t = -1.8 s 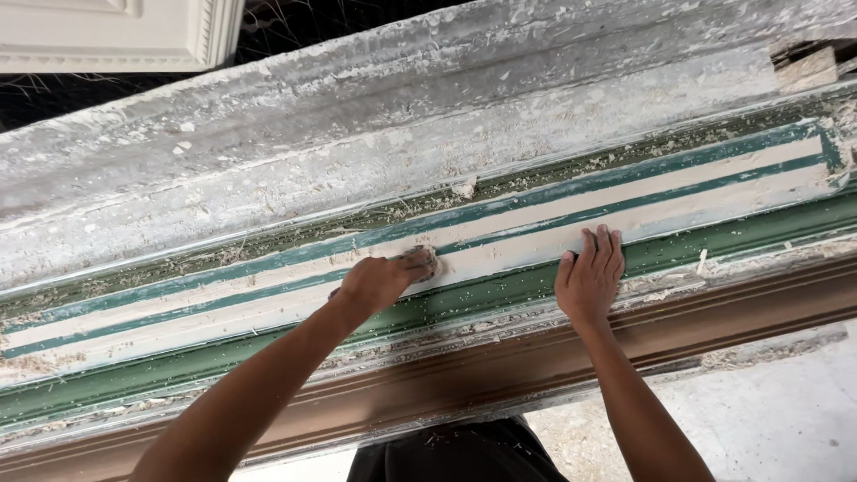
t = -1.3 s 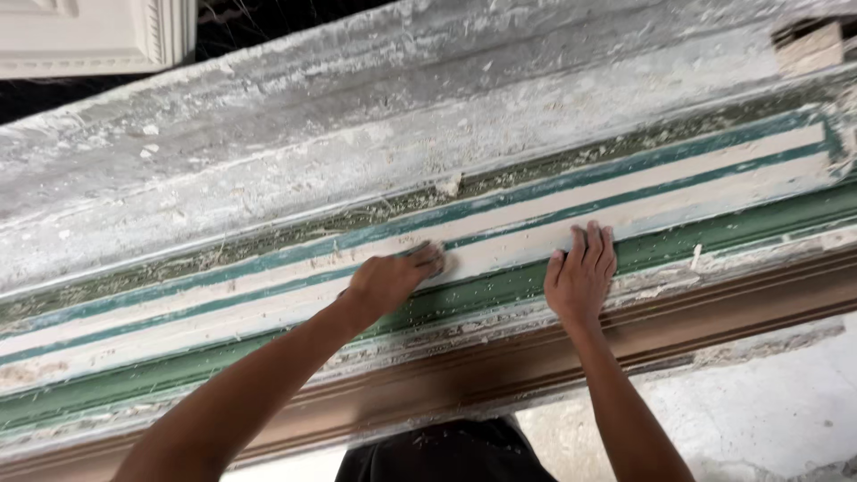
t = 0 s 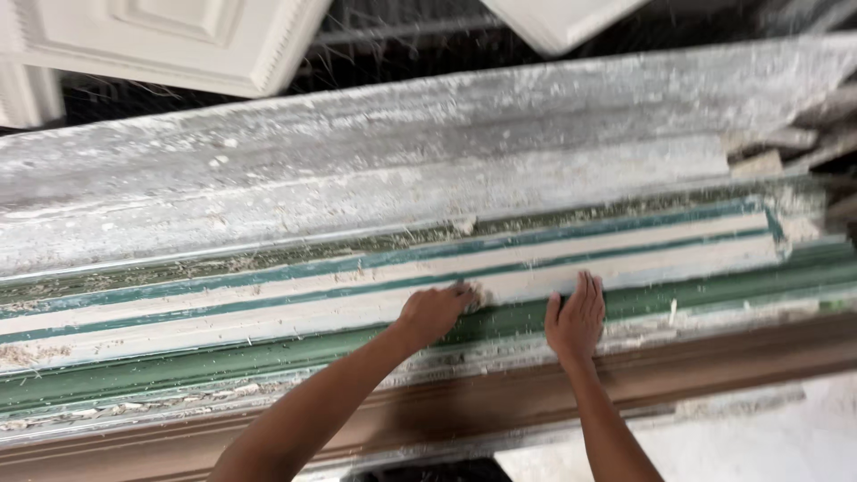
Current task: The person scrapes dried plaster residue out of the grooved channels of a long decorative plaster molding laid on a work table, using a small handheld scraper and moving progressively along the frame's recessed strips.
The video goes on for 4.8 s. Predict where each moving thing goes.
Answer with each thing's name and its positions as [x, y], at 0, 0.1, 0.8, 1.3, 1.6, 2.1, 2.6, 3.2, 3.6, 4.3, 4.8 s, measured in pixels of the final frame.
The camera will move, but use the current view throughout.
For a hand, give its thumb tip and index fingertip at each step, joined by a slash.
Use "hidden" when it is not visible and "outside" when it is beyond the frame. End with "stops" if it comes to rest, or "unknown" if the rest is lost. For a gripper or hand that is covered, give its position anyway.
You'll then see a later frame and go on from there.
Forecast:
purple-handled metal scraper: [465, 297] [451, 293] [182, 478] outside outside outside outside outside outside outside outside
left hand: [451, 309]/[472, 293] [440, 314]/[458, 290] outside outside outside outside outside outside outside outside outside
right hand: [555, 292]/[581, 269] [556, 292]/[581, 268] [396, 355]/[400, 327] outside outside outside outside outside outside outside outside

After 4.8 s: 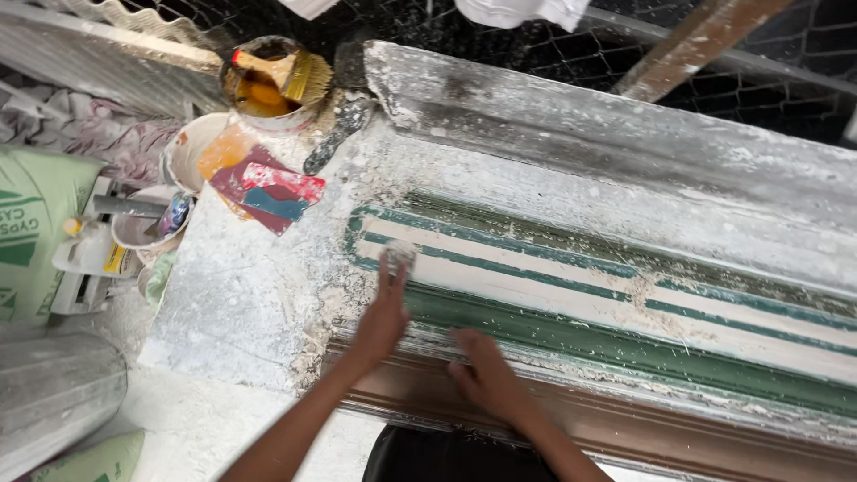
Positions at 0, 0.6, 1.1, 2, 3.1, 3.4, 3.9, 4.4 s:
purple-handled metal scraper: [396, 265] [379, 274] [381, 280] [385, 276] [460, 294] [498, 305] [505, 312] [508, 313]
left hand: [397, 309]/[395, 263] [336, 286]/[377, 288] [346, 281]/[395, 295] [362, 276]/[405, 295] [427, 291]/[468, 309] [472, 313]/[501, 317] [476, 314]/[511, 327] [471, 315]/[508, 327]
right hand: [455, 366]/[455, 333] [606, 358]/[622, 337] stops

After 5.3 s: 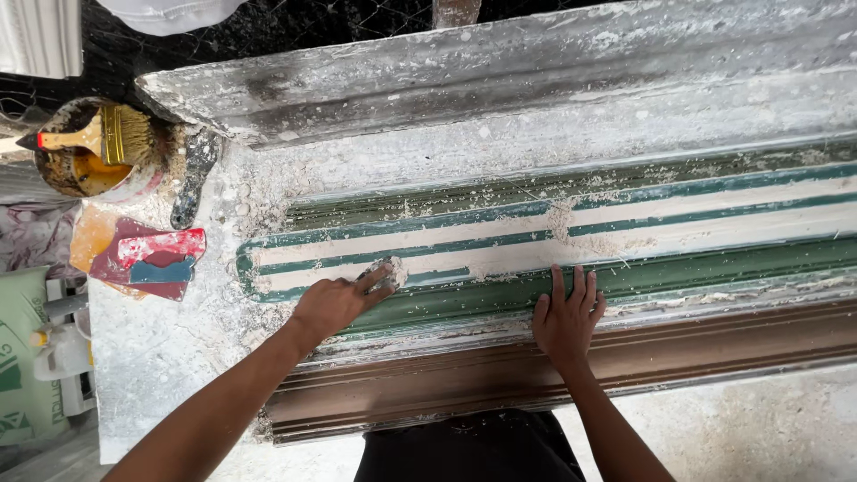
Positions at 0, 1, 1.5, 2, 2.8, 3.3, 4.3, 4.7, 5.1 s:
purple-handled metal scraper: [383, 277] [385, 275] [392, 272] [384, 280] [380, 274] [386, 272] [474, 275] [418, 264] [528, 236]
left hand: [337, 297]/[396, 287] [350, 290]/[391, 288] [355, 286]/[395, 286] [353, 284]/[399, 289] [346, 278]/[407, 284] [363, 295]/[395, 273] [456, 280]/[443, 250] [401, 267]/[399, 260] [517, 246]/[517, 226]
right hand: [547, 295]/[556, 267] [557, 279]/[570, 251] [561, 281]/[574, 253] [560, 282]/[577, 254] [560, 283]/[580, 255] [561, 277]/[581, 249] [475, 255]/[474, 280] [534, 224]/[521, 198] [597, 218]/[585, 195]

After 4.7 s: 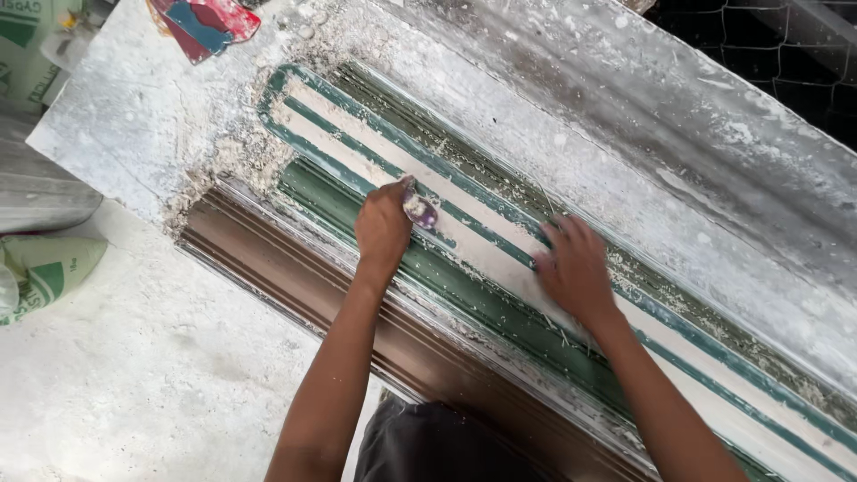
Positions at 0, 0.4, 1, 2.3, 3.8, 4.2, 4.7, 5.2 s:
purple-handled metal scraper: [416, 206] [526, 264] [403, 211] [494, 243] [607, 346] [587, 326] [581, 317] [547, 293]
long teal mold filled with white plaster: [723, 395] [723, 395] [723, 395] [691, 384] [775, 429] stops
left hand: [400, 196]/[405, 190] [509, 263]/[524, 248] [405, 205]/[407, 190] [473, 251]/[474, 242] [594, 345]/[578, 318] [591, 331]/[572, 307] [570, 321]/[555, 296] [551, 306]/[541, 282]
right hand: [539, 256]/[547, 226] [594, 296]/[602, 269] [479, 239]/[475, 209] [482, 251]/[472, 234] [603, 355]/[601, 364] [590, 342]/[584, 342] [583, 329]/[576, 311] [559, 311]/[556, 307]

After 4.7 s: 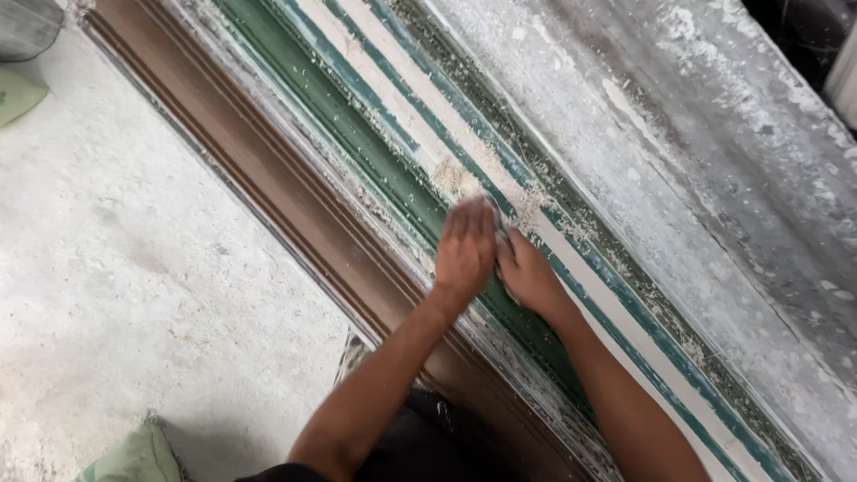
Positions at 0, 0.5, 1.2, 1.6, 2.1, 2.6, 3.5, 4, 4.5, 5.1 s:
purple-handled metal scraper: [498, 230] [472, 200] [449, 170] [456, 179] [452, 177] [446, 169] [415, 142] [428, 154] [483, 201] [467, 246]
left hand: [487, 235]/[479, 203] [472, 214]/[467, 185] [456, 188]/[444, 158] [456, 190]/[446, 157] [447, 182]/[436, 148] [439, 172]/[429, 136] [417, 151]/[410, 118] [418, 155]/[412, 123] [455, 205]/[475, 175] [444, 269]/[475, 241]
right hand: [496, 238]/[496, 225] [479, 220]/[479, 222] [458, 194]/[463, 198] [466, 199]/[468, 202] [451, 186]/[454, 183] [445, 173]/[449, 172] [427, 161]/[432, 161] [419, 153]/[425, 162] [496, 214]/[477, 218] [516, 339]/[524, 325]

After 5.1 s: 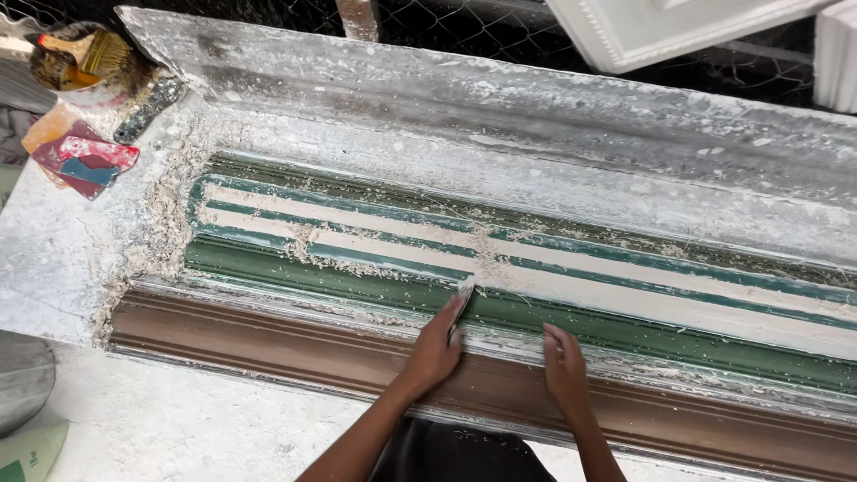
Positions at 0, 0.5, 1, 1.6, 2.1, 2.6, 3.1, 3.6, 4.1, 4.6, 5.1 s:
purple-handled metal scraper: [459, 303] [473, 336] [436, 280] [451, 284] [464, 286] [447, 286] [470, 288] [551, 304] [581, 312] [588, 313] [561, 306]
left hand: [457, 330]/[462, 295] [456, 371]/[483, 337] [407, 289]/[447, 290] [409, 284]/[457, 295] [421, 282]/[469, 298] [428, 289]/[466, 301] [446, 293]/[495, 309] [518, 313]/[541, 317] [558, 325]/[581, 327] [571, 324]/[594, 329] [526, 303]/[571, 324]
right hand: [547, 340]/[544, 326] [622, 348]/[641, 327] [623, 346]/[638, 322] [627, 349]/[641, 325] [628, 349]/[642, 325] [626, 350]/[640, 326] [625, 350]/[641, 327] [626, 348]/[643, 325] [624, 351]/[641, 328] [622, 350]/[648, 331] [773, 370]/[792, 349]

